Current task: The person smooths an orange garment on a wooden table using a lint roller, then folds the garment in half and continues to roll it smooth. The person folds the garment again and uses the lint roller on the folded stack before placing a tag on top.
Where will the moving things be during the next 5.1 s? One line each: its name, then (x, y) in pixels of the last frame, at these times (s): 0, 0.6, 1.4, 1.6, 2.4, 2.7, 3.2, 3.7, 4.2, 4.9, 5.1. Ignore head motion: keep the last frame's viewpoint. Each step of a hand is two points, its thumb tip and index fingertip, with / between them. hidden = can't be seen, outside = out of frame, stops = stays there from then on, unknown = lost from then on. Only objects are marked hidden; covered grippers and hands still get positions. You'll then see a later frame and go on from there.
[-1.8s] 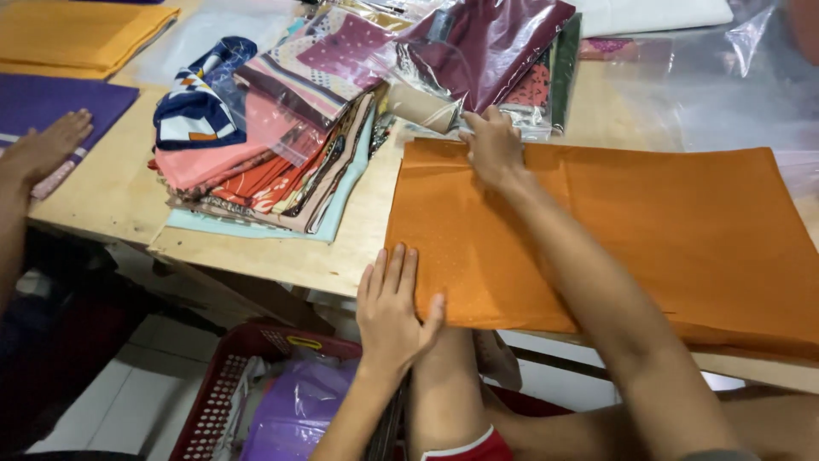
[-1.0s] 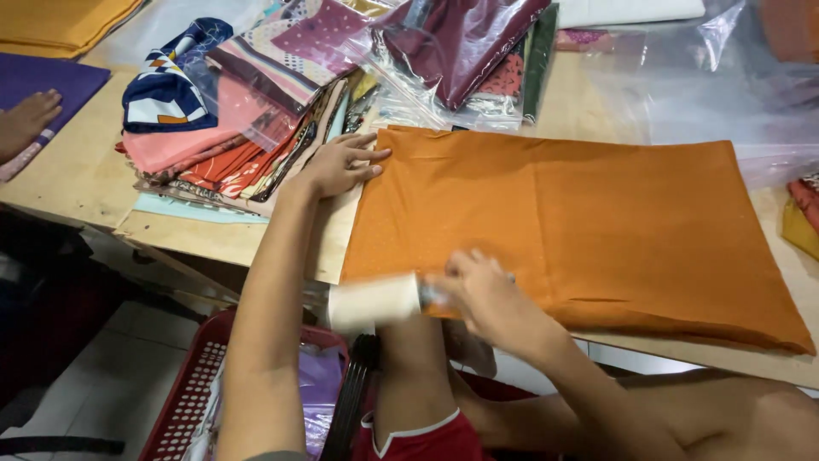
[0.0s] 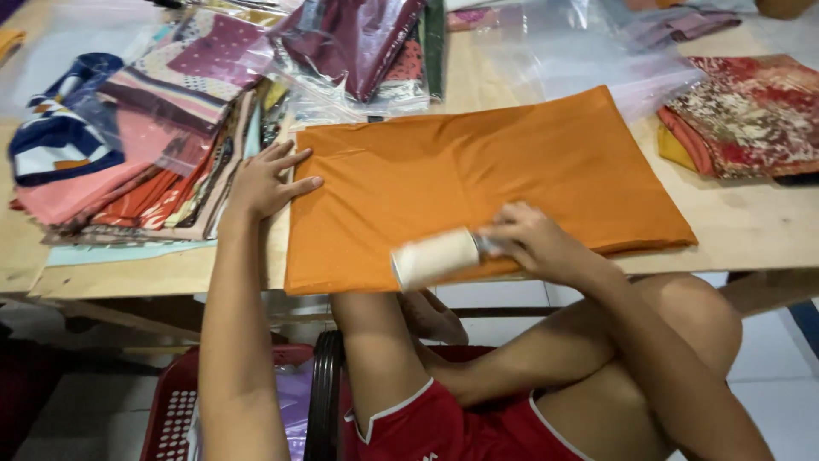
lint roller with white handle: (461, 251) (580, 270) (704, 266) (687, 212) (530, 219) (503, 270) (408, 215) (352, 113) (410, 112) (513, 103) (523, 125)
left hand: (316, 183)/(309, 155) (326, 183)/(318, 157) (334, 189)/(321, 157) (333, 187)/(320, 156) (322, 181)/(315, 155) (321, 182)/(314, 154) (321, 190)/(291, 145) (322, 193)/(289, 150) (320, 194)/(307, 160) stops
right hand: (496, 249)/(486, 244) (613, 266)/(595, 253) (750, 273)/(718, 252) (719, 235)/(708, 210) (564, 234)/(550, 217) (530, 266)/(514, 256) (439, 208)/(434, 205) (372, 128)/(369, 113) (428, 126)/(425, 107) (533, 118)/(532, 96) (547, 133)/(542, 112)

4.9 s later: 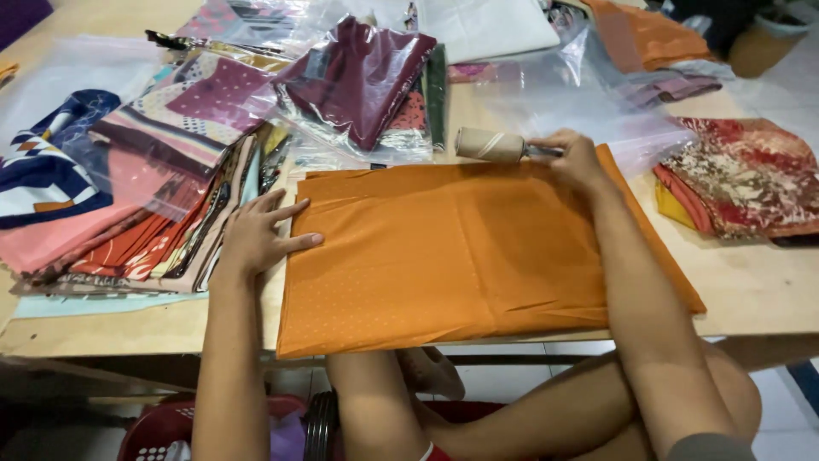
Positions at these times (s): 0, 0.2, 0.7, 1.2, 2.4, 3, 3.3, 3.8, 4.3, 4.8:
lint roller with white handle: (509, 147) (518, 168) (606, 149) (616, 143) (578, 230) (645, 205) (636, 177) (626, 196) (640, 243) (621, 167)
left hand: (319, 241)/(307, 204) (321, 238)/(308, 203) (323, 239)/(313, 203) (323, 241)/(306, 202) (312, 224)/(292, 196) (318, 233)/(299, 202) (319, 232)/(300, 203) (313, 233)/(301, 206) stops
right hand: (529, 162)/(528, 142) (542, 176)/(537, 156) (626, 170)/(626, 153) (634, 170)/(635, 165) (603, 262)/(613, 239) (651, 230)/(670, 242) (645, 198)/(657, 210) (621, 226)/(642, 232) (635, 267)/(661, 277) (622, 194)/(644, 197)

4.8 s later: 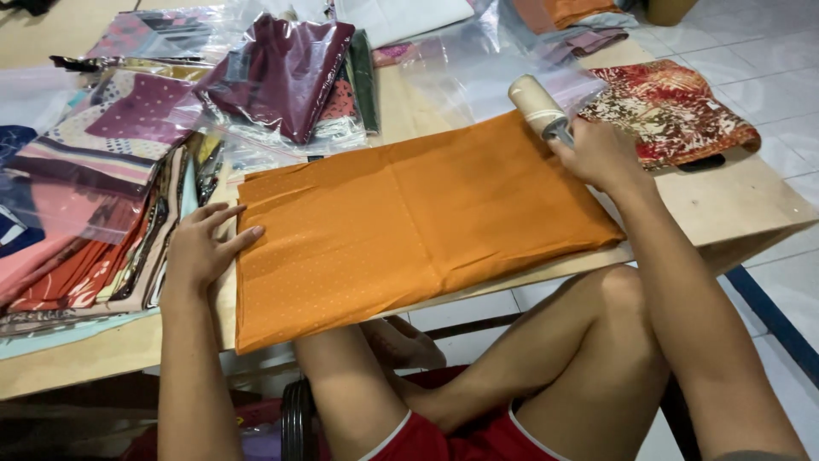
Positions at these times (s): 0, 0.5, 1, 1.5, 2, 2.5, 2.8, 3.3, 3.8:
lint roller with white handle: (548, 119) (536, 131) (548, 131) (286, 229) (218, 219) (234, 281) (252, 321) (297, 354) (324, 323)
left hand: (259, 234)/(244, 212) (255, 238)/(236, 213) (246, 234)/(228, 212) (213, 227)/(189, 202) (140, 225)/(93, 194) (144, 232)/(122, 198) (146, 231)/(133, 200) (168, 219)/(158, 199) (204, 220)/(186, 204)
right hand: (552, 144)/(575, 145) (548, 156)/(565, 150) (548, 153)/(568, 150) (295, 245)/(312, 258) (219, 256)/(249, 257) (241, 326)/(267, 302) (263, 371)/(290, 344) (341, 393)/(337, 362) (361, 364)/(366, 337)

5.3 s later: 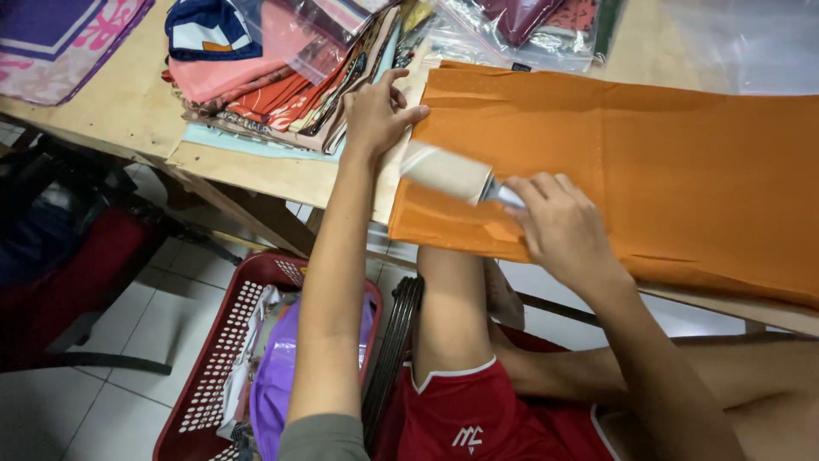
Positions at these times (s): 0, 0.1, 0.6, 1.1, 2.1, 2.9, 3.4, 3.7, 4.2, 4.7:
lint roller with white handle: (471, 183) (462, 209) (421, 141) (477, 106) outside outside (676, 76) (779, 95) outside outside
left hand: (430, 111)/(409, 70) (416, 90)/(404, 63) (350, 63)/(353, 49) (346, 62)/(347, 49) (451, 135)/(436, 98) (452, 138)/(437, 102) (447, 137)/(440, 100) (442, 141)/(435, 105) (450, 113)/(430, 80) (557, 231)/(567, 221)
right hand: (510, 205)/(511, 178) (500, 224)/(498, 200) (465, 137)/(444, 125) (505, 110)/(497, 92) outside outside (697, 103)/(694, 83) (797, 120)/(794, 108) outside (765, 293)/(755, 260)

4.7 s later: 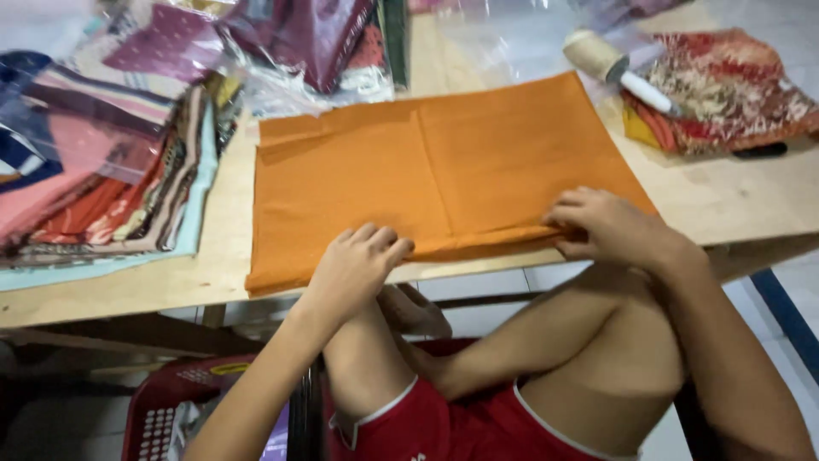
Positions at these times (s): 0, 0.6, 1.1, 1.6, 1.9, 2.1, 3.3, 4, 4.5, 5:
orange folded cloth: (440, 175) (437, 181) (434, 197) (462, 240) (442, 210) (443, 201) (423, 185) stops
lint roller with white handle: (613, 69) (613, 69) (613, 69) (613, 69) (613, 69) (613, 69) (487, 83) (498, 125) (612, 145) (587, 173)
left hand: (395, 257)/(400, 245) (300, 280)/(309, 266) (249, 290)/(258, 260) (118, 143)/(138, 117) (267, 139)/(274, 133) (269, 137)/(276, 126) (358, 176)/(344, 142) stops
right hand: (567, 248)/(552, 225) (644, 233)/(636, 211) (684, 225)/(669, 203) (690, 52)/(673, 42) (572, 111)/(566, 110) (567, 96)/(562, 93) (495, 116)/(514, 137) (492, 156)/(519, 180) (603, 165)/(625, 186) (593, 201)/(608, 217)

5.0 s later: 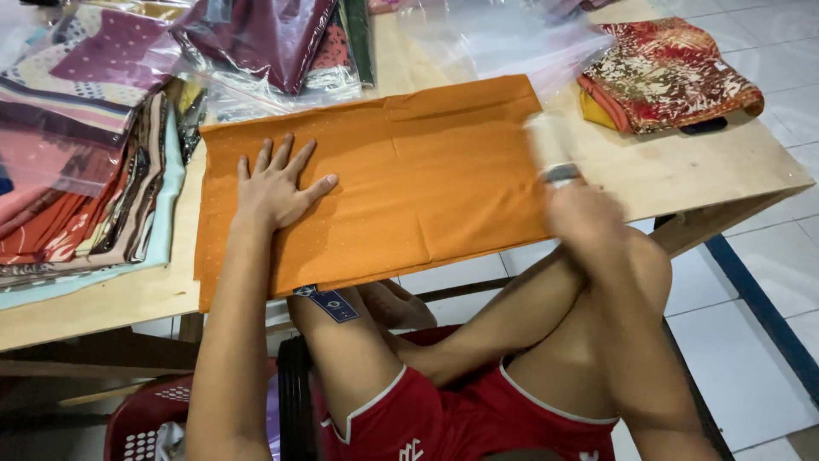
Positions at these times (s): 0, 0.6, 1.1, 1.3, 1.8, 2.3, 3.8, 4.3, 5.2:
lint roller with white handle: (554, 161) (574, 181) (524, 221) (616, 211) (384, 248) (380, 263) (193, 205) (185, 171) (159, 189)
left hand: (333, 178)/(311, 146) (326, 178)/(298, 140) (327, 179)/(304, 146) (323, 174)/(301, 140) (426, 298)/(421, 307) (402, 287)/(380, 292) (210, 254)/(194, 271) (197, 214)/(197, 229) (196, 217)/(208, 248)
right hand: (563, 189)/(578, 203) (581, 225)/(583, 218) (541, 275)/(567, 308) (606, 238)/(633, 268) (450, 278)/(431, 268) (437, 196)/(448, 169) (432, 201)/(435, 181) (435, 204)/(435, 182) (425, 194)/(422, 178)

